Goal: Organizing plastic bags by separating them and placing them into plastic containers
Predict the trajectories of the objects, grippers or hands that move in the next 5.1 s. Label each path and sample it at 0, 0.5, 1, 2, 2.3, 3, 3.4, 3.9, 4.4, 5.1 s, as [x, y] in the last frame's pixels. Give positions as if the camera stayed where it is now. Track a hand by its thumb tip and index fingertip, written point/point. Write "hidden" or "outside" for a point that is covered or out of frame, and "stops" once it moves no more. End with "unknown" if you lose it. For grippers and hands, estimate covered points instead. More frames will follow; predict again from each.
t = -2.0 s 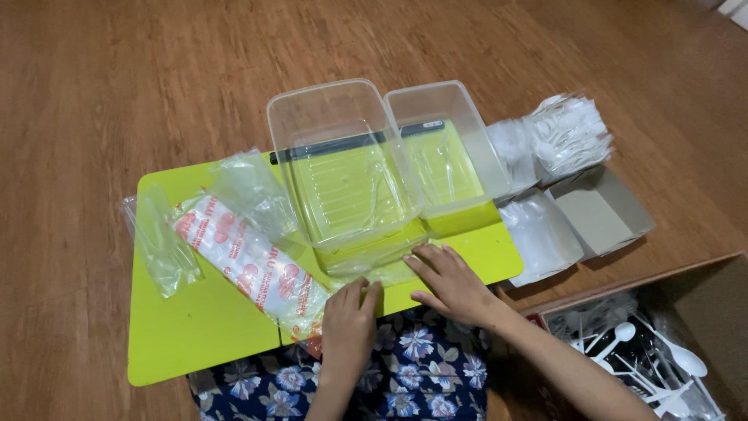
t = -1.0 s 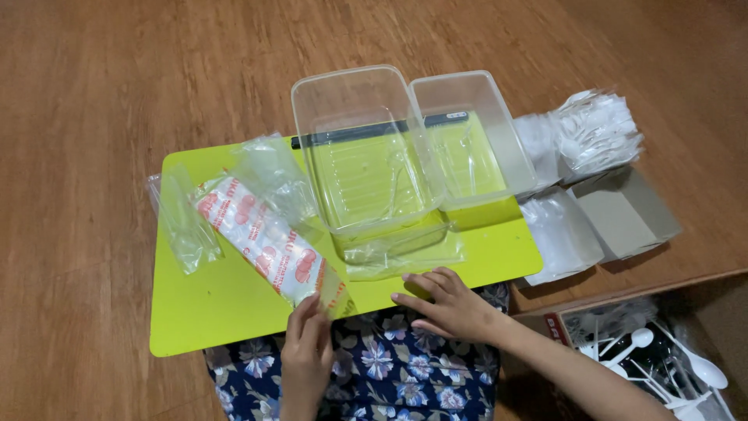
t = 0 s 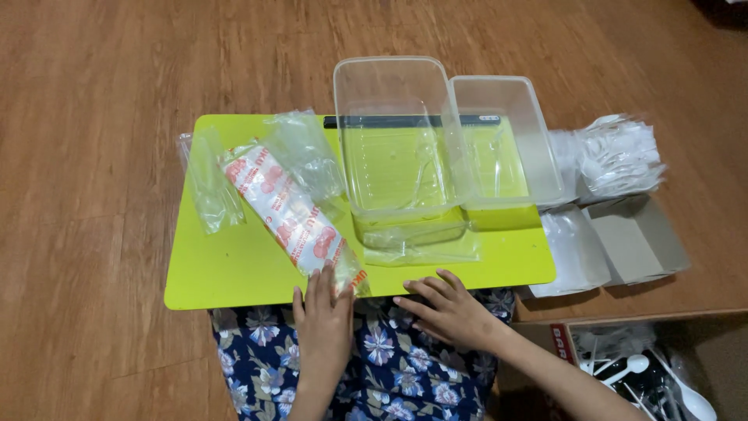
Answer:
narrow clear plastic bag: hidden [353, 300] [429, 324] [427, 291] [422, 292] [423, 297] [429, 302] stops
clear plastic fork: [478, 165] [478, 165] [478, 165] hidden hidden [490, 166] [498, 228] [496, 233] [484, 230] [481, 240]
left hand: [352, 305]/[350, 287] [411, 336]/[411, 328] [431, 303]/[429, 290] [445, 262]/[447, 251] [446, 261]/[448, 255] [434, 256]/[440, 255] [440, 259]/[440, 250] [446, 269]/[450, 261] [451, 273]/[447, 268] [441, 274]/[447, 269]
right hand: [417, 324]/[398, 300] [410, 341]/[428, 283] [426, 341]/[420, 334] [474, 184]/[478, 146] [468, 192]/[466, 165] [500, 150]/[502, 152] [488, 220]/[497, 215] [473, 237]/[476, 236] [463, 242]/[465, 244] [463, 249]/[465, 248]

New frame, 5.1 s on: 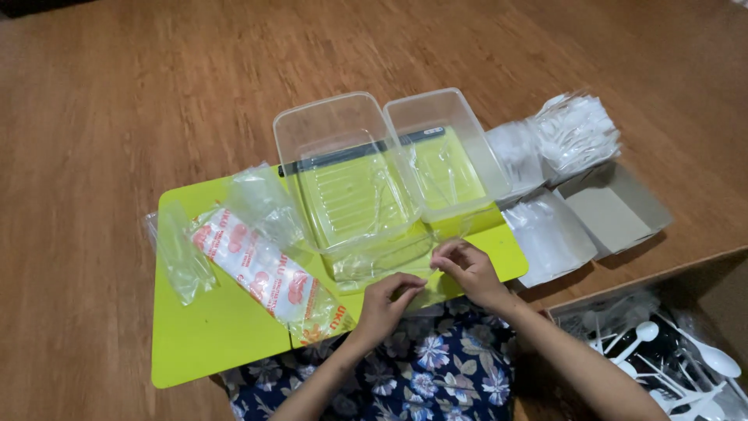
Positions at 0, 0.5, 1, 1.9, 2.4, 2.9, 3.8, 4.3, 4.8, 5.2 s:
clear plastic fork: [451, 244] [448, 243] [450, 246] [450, 249] [433, 262] [420, 281] [416, 289] [421, 288] [433, 288] [434, 291]
clear plastic spoon: [393, 191] [393, 191] [393, 191] [393, 191] [393, 191] [393, 191] [388, 183] [424, 198] [450, 253] [459, 256]
left hand: [421, 288]/[424, 281] [420, 284]/[422, 276] [426, 293]/[426, 289] [432, 295]/[424, 292] [422, 288]/[416, 273] [419, 285]/[412, 271] [418, 289]/[419, 283] [417, 291]/[407, 273] [429, 293]/[425, 292] [433, 296]/[423, 294]
right hand: [434, 258]/[437, 257] [432, 267]/[435, 267] [430, 268]/[436, 267] [431, 274]/[435, 272] [429, 273]/[418, 258] [426, 281]/[415, 265] [392, 199]/[390, 199] [449, 191]/[428, 185] [482, 230]/[470, 227] [490, 231]/[492, 227]

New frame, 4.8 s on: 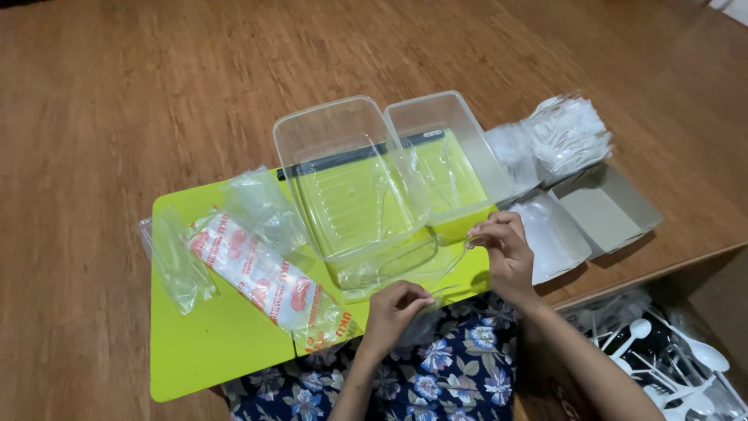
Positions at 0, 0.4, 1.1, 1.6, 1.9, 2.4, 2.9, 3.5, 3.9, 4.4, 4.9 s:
narrow clear plastic bag: [421, 324] [424, 325] [425, 326] [425, 329] [427, 334] [433, 335] [429, 336] [442, 334] [444, 335] [442, 333] [430, 340]
clear plastic spoon: [453, 260] [462, 263] [456, 263] [465, 263] [465, 264] [456, 264] [433, 275] hidden hidden hidden hidden
left hand: [432, 300]/[428, 299] [436, 302]/[426, 301] [437, 304]/[423, 301] [437, 302]/[428, 300] [438, 304]/[429, 300] [440, 306]/[430, 303] [434, 302]/[415, 273] [429, 299]/[412, 270] [425, 294]/[409, 268] [421, 290]/[409, 272] [429, 299]/[418, 281]
right hand: [484, 236]/[474, 233] [493, 237]/[495, 233] [473, 237]/[478, 219] [493, 232]/[494, 222] [494, 230]/[495, 217] [483, 236]/[486, 219] [442, 267]/[422, 248] [425, 303]/[412, 292] [427, 294]/[426, 279] [425, 295]/[426, 283] [430, 303]/[446, 299]

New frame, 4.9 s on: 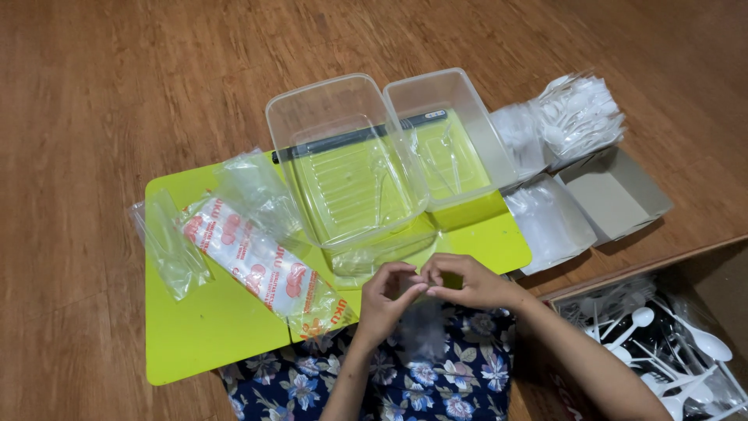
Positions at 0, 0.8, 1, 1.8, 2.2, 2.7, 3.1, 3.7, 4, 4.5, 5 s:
narrow clear plastic bag: [424, 327] [429, 333] [428, 335] [398, 338] [428, 331] [419, 330] [425, 315] [413, 294] [413, 300] [404, 296] [400, 293]
left hand: [424, 286]/[413, 268] [426, 288]/[416, 272] [426, 290]/[417, 274] [412, 279]/[415, 273] [430, 301]/[412, 256] [430, 301]/[425, 271] [404, 282]/[398, 283] [409, 298]/[403, 278] [415, 294]/[410, 288] [374, 279]/[378, 270] [354, 280]/[363, 270]
right hand: [425, 291]/[441, 287] [440, 300]/[436, 302] [441, 297]/[445, 297] [434, 297]/[431, 302] [436, 289]/[442, 288] [437, 293]/[448, 282] [424, 328]/[420, 298] [425, 298]/[429, 292] [424, 291]/[426, 292] [419, 313]/[417, 299] [419, 309]/[413, 296]

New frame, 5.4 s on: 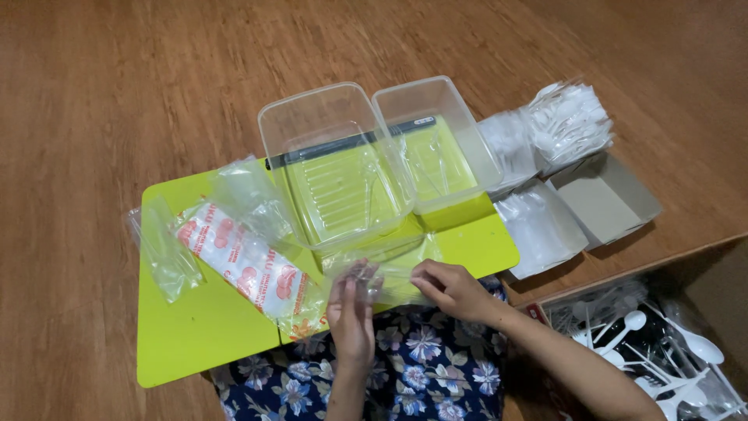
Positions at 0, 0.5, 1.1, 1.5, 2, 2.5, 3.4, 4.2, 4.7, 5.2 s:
red-printed pack of plastic bags: [251, 269] [251, 269] [251, 269] [251, 269] [251, 269] [251, 269] [230, 276] [240, 276] stops
narrow clear plastic bag: [388, 284] [389, 284] [395, 252] [398, 245] [383, 263] [374, 262] stops
left hand: [354, 280]/[358, 266] [339, 279]/[350, 267] [348, 263]/[343, 249] [352, 262]/[352, 262] [382, 294]/[384, 263] [347, 321]/[351, 296] [307, 343]/[307, 330] [307, 348]/[295, 315] [298, 341]/[290, 313] [295, 336]/[290, 311]
right hand: [414, 283]/[411, 281] [419, 280]/[418, 276] [454, 231]/[448, 230] [458, 227]/[455, 229] [409, 280]/[398, 244] [407, 302]/[400, 251] [321, 351]/[320, 340] [316, 354]/[312, 319] [315, 344]/[298, 311] [313, 363]/[302, 328]

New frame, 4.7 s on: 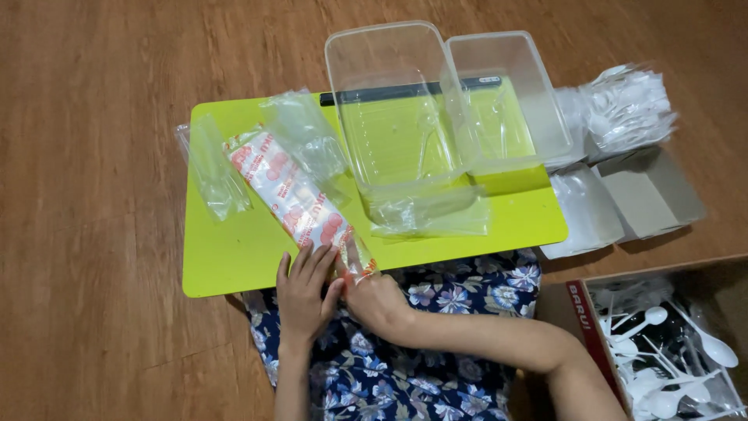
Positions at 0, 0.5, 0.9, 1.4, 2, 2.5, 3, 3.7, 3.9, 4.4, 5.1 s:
narrow clear plastic bag: hidden hidden hidden [375, 299] [438, 305] [442, 264] [440, 268] [441, 271] [444, 275] [444, 288] [451, 290]
clear plastic fork: [503, 120] [503, 120] [503, 120] [503, 120] [503, 120] [503, 120] [503, 118] [504, 114] [539, 69] [508, 189] [516, 193]
left hand: [342, 278]/[336, 251] [339, 273]/[336, 249] [332, 274]/[336, 251] [333, 272]/[335, 251] [417, 293]/[407, 254] [462, 245]/[465, 223] [445, 232]/[459, 214] [450, 230]/[464, 229] [461, 236]/[465, 234] [467, 251]/[466, 245] [479, 257]/[473, 253]
right hand: [350, 286]/[338, 252] [349, 303]/[343, 268] [357, 285]/[351, 270] [360, 350]/[396, 333] [442, 265]/[451, 267] [482, 200]/[487, 199] [479, 158]/[480, 123] [492, 123]/[492, 109] [519, 94]/[521, 78] [493, 205]/[492, 217] [505, 210]/[497, 211]

